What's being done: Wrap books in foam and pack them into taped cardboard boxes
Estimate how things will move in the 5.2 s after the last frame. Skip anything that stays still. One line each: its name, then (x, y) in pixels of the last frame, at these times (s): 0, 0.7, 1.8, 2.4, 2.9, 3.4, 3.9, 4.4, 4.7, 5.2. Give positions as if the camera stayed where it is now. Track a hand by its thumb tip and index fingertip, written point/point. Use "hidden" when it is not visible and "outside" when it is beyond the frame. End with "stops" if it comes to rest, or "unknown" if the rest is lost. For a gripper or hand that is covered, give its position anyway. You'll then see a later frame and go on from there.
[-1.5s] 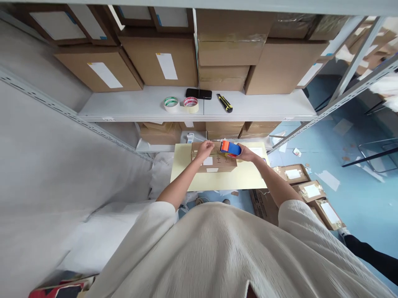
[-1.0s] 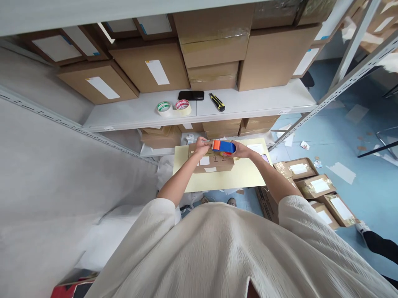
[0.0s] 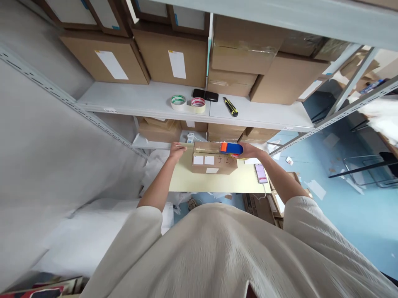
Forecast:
blue and orange tape dispenser: (231, 149) (228, 150) (227, 151) (227, 152) (240, 153) (255, 159) (251, 160) (243, 159) (243, 158) (240, 162)
left hand: (188, 148)/(179, 144) (188, 151)/(181, 149) (194, 152)/(193, 152) (206, 158)/(201, 147) stops
right hand: (235, 160)/(236, 150) (232, 159)/(233, 149) (230, 160)/(232, 151) (233, 162)/(231, 152) (243, 163)/(244, 155) (257, 166)/(259, 160) (254, 167)/(253, 160) (251, 165)/(246, 157) (250, 163)/(244, 155) (244, 167)/(242, 159)

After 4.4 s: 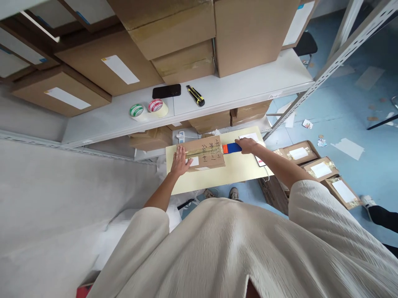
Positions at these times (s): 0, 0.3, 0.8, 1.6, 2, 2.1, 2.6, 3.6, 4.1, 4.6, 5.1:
blue and orange tape dispenser: (233, 148) (231, 148) (230, 152) (242, 155) (237, 161) (236, 162) (241, 161) (241, 161) (238, 161) (241, 158) (241, 156)
left hand: (191, 158)/(184, 147) (192, 158)/(184, 147) (192, 158)/(185, 147) (193, 160)/(187, 147) (193, 161)/(188, 151) (192, 163)/(187, 153) (186, 169)/(179, 159) (188, 164)/(189, 155) (196, 163)/(199, 154) (217, 162)/(218, 154) (217, 163)/(218, 154)
right hand: (243, 152)/(236, 145) (241, 150)/(234, 143) (236, 156)/(233, 147) (242, 161)/(246, 157) (237, 160)/(239, 159) (234, 156)/(234, 155) (221, 161)/(223, 153) (217, 157)/(216, 146) (238, 162)/(239, 157) (236, 166)/(240, 164) (243, 162)/(243, 157)

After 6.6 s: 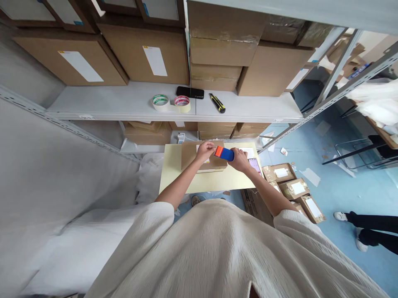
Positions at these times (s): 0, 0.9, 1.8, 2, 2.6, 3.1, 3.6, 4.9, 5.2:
small cardboard box with white labels: (204, 157) (204, 157) (204, 157) (204, 157) (204, 157) (204, 157) (210, 155) (214, 160) (218, 157)
blue and orange tape dispenser: (225, 154) (229, 156) (249, 168) (249, 175) (239, 181) (233, 182) (233, 183) (242, 176) (242, 175)
left hand: (216, 149)/(214, 146) (219, 153)/(215, 144) (230, 152)/(230, 144) (227, 153)/(229, 145) (226, 158)/(227, 149) (224, 159)/(225, 154) (229, 160)/(231, 155) (229, 146)/(228, 138) (231, 182)/(237, 168)
right hand: (229, 160)/(229, 152) (232, 163)/(233, 154) (244, 174)/(249, 173) (246, 182)/(248, 180) (234, 187)/(236, 186) (229, 188)/(231, 187) (230, 188)/(231, 187) (239, 179)/(237, 179) (239, 179)/(239, 179)

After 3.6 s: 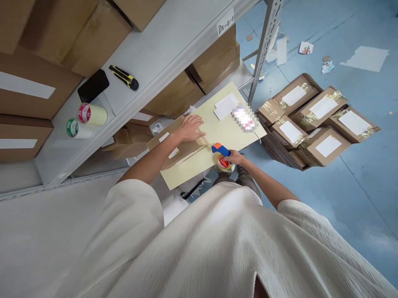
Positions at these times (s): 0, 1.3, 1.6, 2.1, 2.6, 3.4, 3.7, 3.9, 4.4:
small cardboard box with white labels: (177, 143) (187, 144) (185, 142) (180, 139) (174, 143) (175, 139) (180, 141) stops
blue and orange tape dispenser: (222, 154) (226, 144) (226, 144) (218, 136) (224, 145) (218, 136) (218, 141) (220, 144) (222, 145)
left hand: (204, 134)/(205, 124) (196, 116)/(190, 105) (213, 159)/(215, 139) (212, 147)/(208, 127) (193, 118)/(184, 108) (206, 134)/(199, 120) (192, 114)/(181, 110) (185, 110)/(174, 110) (204, 162)/(204, 142)
right hand: (222, 160)/(224, 157) (225, 148)/(226, 147) (225, 148)/(227, 146) (216, 139)/(219, 138) (223, 147)/(226, 146) (217, 140)/(220, 140) (218, 145)/(220, 144) (220, 147)/(223, 146) (220, 148)/(223, 147)

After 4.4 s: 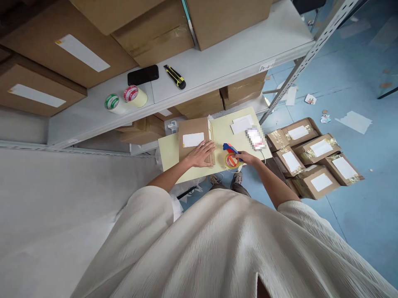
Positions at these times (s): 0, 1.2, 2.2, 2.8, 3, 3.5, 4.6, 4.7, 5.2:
small cardboard box with white labels: (196, 142) (190, 137) (190, 138) (190, 139) (190, 139) (190, 138) (188, 144) stops
blue and orange tape dispenser: (231, 155) (232, 151) (233, 157) (224, 155) (225, 152) (230, 152) (229, 83) (224, 63) (206, 66)
left hand: (212, 166)/(217, 148) (214, 127)/(204, 117) (213, 136)/(206, 122) (213, 136)/(206, 122) (214, 136)/(207, 122) (212, 133)/(205, 121) (192, 145)/(193, 138) stops
right hand: (230, 157)/(232, 157) (231, 155)/(233, 154) (236, 162)/(232, 158) (229, 159)/(225, 155) (230, 155)/(226, 151) (235, 159)/(234, 154) (236, 94)/(238, 76) (232, 77)/(231, 51) (216, 80)/(210, 56)

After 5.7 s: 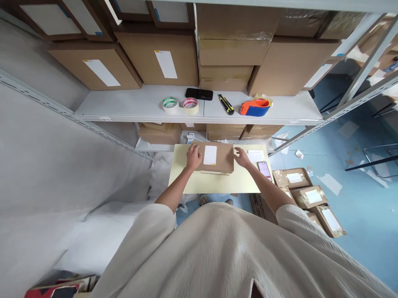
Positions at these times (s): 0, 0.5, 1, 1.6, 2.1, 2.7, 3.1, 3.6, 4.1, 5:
white paper label: (256, 154) (256, 154) (256, 154) (256, 154) (256, 154) (256, 154) (256, 154) (256, 152) (257, 151) (267, 157)
left hand: (200, 154)/(200, 146) (198, 151)/(191, 142) (192, 154)/(189, 152) (200, 160)/(203, 153) (206, 159)/(208, 154) (232, 159)/(234, 155) (241, 158)/(244, 155) (241, 157)/(243, 155) (249, 156)/(253, 154) (256, 163)/(257, 153)
right hand: (232, 155)/(232, 148) (229, 152)/(236, 144) (234, 151)/(237, 151) (230, 157)/(234, 158) (245, 165)/(244, 166) (253, 162)/(253, 159) (250, 163)/(247, 156) (251, 160)/(248, 159) (261, 152)/(261, 148) (276, 157)/(275, 158)

